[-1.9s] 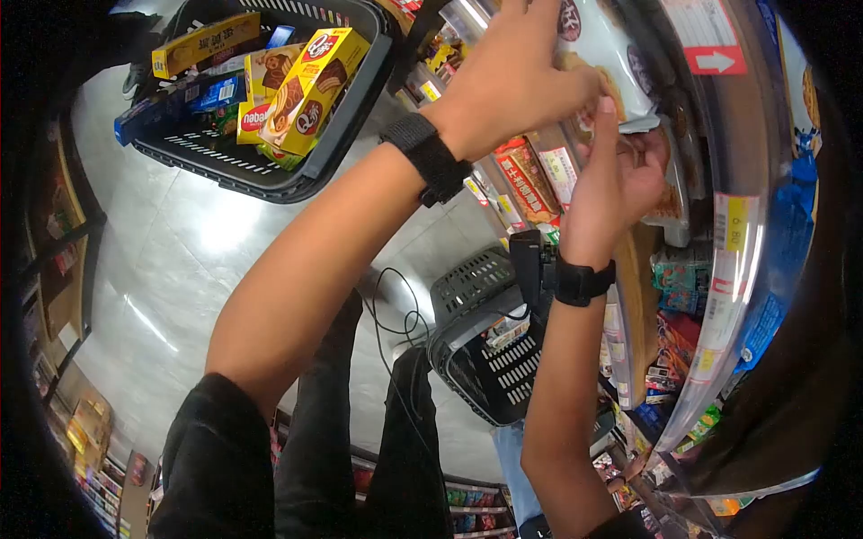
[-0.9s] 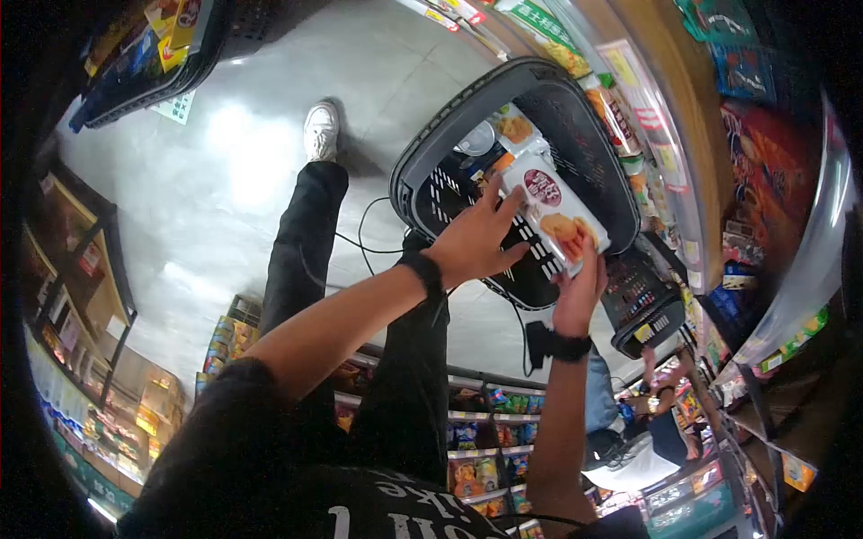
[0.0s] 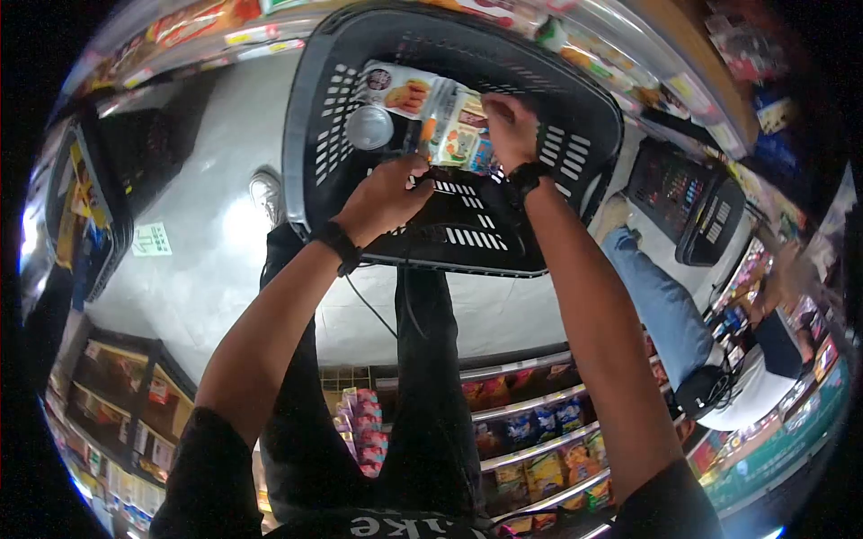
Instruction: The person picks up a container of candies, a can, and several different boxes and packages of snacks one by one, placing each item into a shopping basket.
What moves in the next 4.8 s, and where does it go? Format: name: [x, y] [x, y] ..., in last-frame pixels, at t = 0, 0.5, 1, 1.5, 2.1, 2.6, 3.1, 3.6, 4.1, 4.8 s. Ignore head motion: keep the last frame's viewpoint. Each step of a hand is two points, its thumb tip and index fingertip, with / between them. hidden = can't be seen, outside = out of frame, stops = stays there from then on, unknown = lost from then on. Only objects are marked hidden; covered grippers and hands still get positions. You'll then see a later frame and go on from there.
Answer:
long white and green biscuit pack: hidden [615, 73] [635, 86] [654, 102] [479, 187] [423, 116] [405, 95] [439, 99] [421, 92] [421, 92]
left hand: [428, 183]/[426, 168] [594, 70]/[584, 45] [607, 60]/[591, 48] [606, 70]/[603, 58] [448, 191]/[454, 168] [388, 79]/[391, 79] [403, 94]/[394, 79] [463, 74]/[447, 56] [528, 46]/[512, 41] unknown
right hand: [485, 103]/[485, 99] [644, 89]/[647, 87] [645, 98]/[656, 91] [663, 159]/[680, 149] [519, 231]/[537, 222] [465, 175]/[487, 152] [419, 146]/[448, 116] [498, 129]/[531, 106] [596, 121]/[601, 107] unknown

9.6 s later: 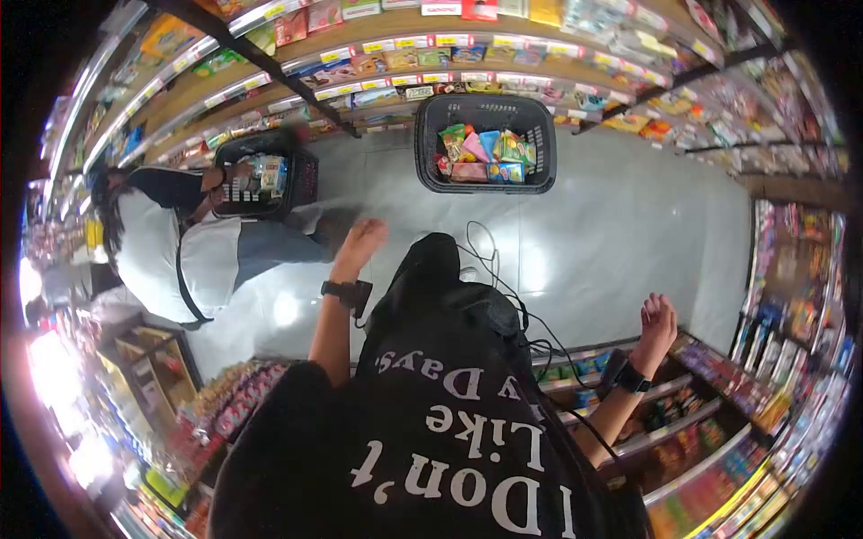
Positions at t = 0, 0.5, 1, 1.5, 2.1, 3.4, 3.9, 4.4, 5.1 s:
green cartoon snack box: [508, 146] [508, 146] [503, 147] [527, 117] [581, 45] [608, 94] [591, 81] [573, 88] [538, 118]
left hand: [379, 226]/[382, 225] [400, 183]/[394, 183] [484, 191]/[481, 194] [513, 137]/[495, 134] [585, 81]/[540, 34] [606, 102]/[592, 99] [596, 115]/[575, 90] [578, 125]/[553, 102] [540, 141]/[528, 133]
right hand: [665, 305]/[658, 296] [554, 154]/[555, 147] [510, 160]/[509, 134] [542, 135]/[520, 106] [625, 91]/[624, 47] [632, 97]/[614, 96] [617, 107]/[605, 88] [597, 118]/[588, 94] [558, 141]/[560, 122]

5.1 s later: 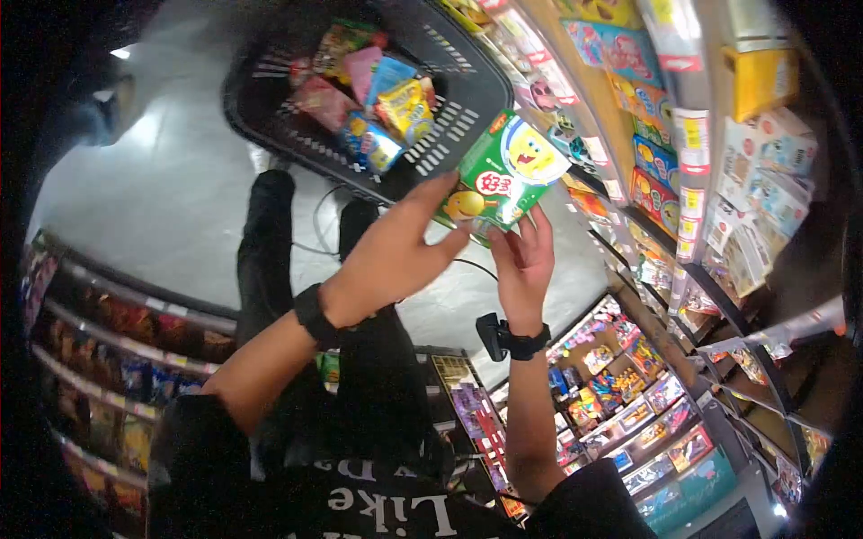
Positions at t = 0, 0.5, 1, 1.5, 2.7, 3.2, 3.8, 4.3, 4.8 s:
green cartoon snack box: [506, 175] [647, 173] [658, 154] [651, 149] stops
yellow cartoon snack box: [406, 110] [406, 110] [406, 110] [406, 110] [438, 121] [568, 178] [620, 173] [646, 127] [642, 111]
left hand: [464, 229]/[456, 180] [611, 182]/[624, 151] [631, 165]/[639, 135] [367, 138]/[364, 139] [407, 136]/[414, 107] [539, 189]/[554, 154] [588, 174]/[609, 150] [608, 140]/[639, 104] [593, 120]/[610, 86]
right hand: [495, 234]/[531, 198] [617, 183]/[640, 175] [635, 152]/[645, 155] [533, 150]/[538, 144] [432, 148]/[421, 123] [592, 205]/[580, 183] [622, 196]/[624, 183] [647, 149]/[649, 143] [626, 124]/[632, 118]

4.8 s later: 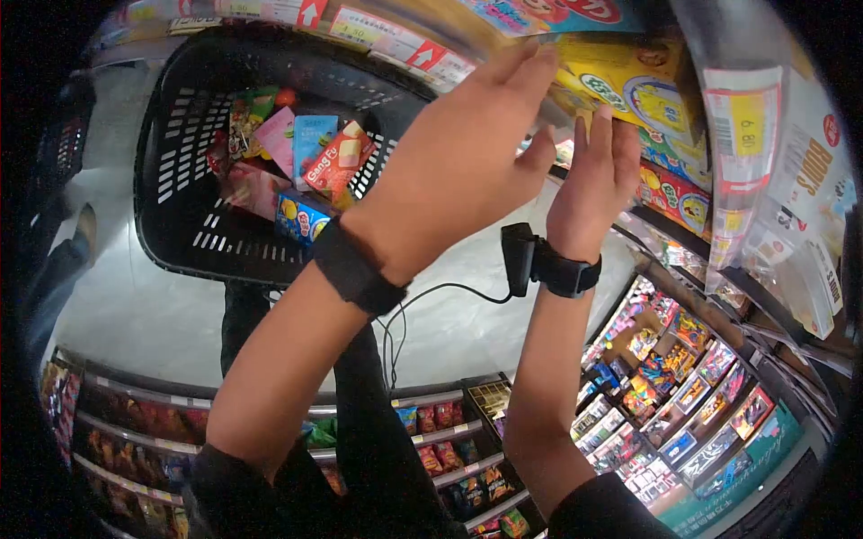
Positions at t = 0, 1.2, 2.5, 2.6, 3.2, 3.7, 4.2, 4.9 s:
yellow cartoon snack box: [623, 84] [602, 90] stops
blue cartoon snack box: [305, 220] [304, 217] [669, 200] [665, 194] [664, 181] [662, 176] stops
left hand: [539, 133]/[550, 59] [274, 242]/[272, 192] [651, 217]/[677, 172] [644, 209]/[670, 167] [632, 201]/[658, 166] [634, 194]/[650, 171] [630, 196]/[649, 174] [609, 215]/[620, 198]
right hand: [602, 113]/[610, 99] [315, 239]/[324, 204] [672, 196]/[679, 198] [666, 189]/[679, 197] [642, 177]/[673, 191] [646, 181]/[667, 191] [643, 181]/[648, 187] [638, 182]/[641, 172]

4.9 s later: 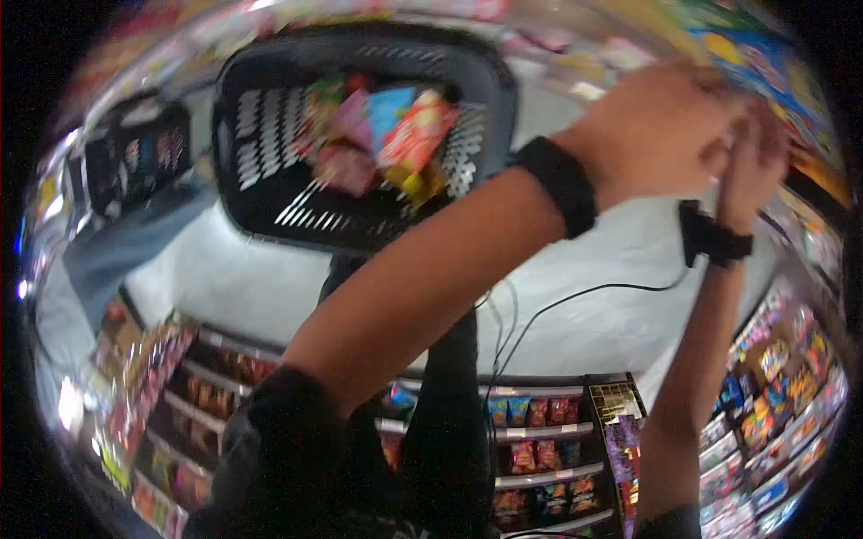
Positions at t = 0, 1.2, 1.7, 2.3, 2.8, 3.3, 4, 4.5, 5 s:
red Gang Fu box: [418, 132] [400, 131] [308, 206] [253, 203] [102, 229] hidden hidden hidden hidden
left hand: [706, 145]/[716, 115] [320, 220]/[323, 211] [266, 220]/[274, 210] [241, 246]/[250, 203] [93, 295]/[93, 245] unknown
right hand: [747, 107]/[751, 97] [397, 139]/[397, 152] [326, 181]/[332, 174] [250, 229]/[269, 178] [116, 278]/[121, 244] unknown

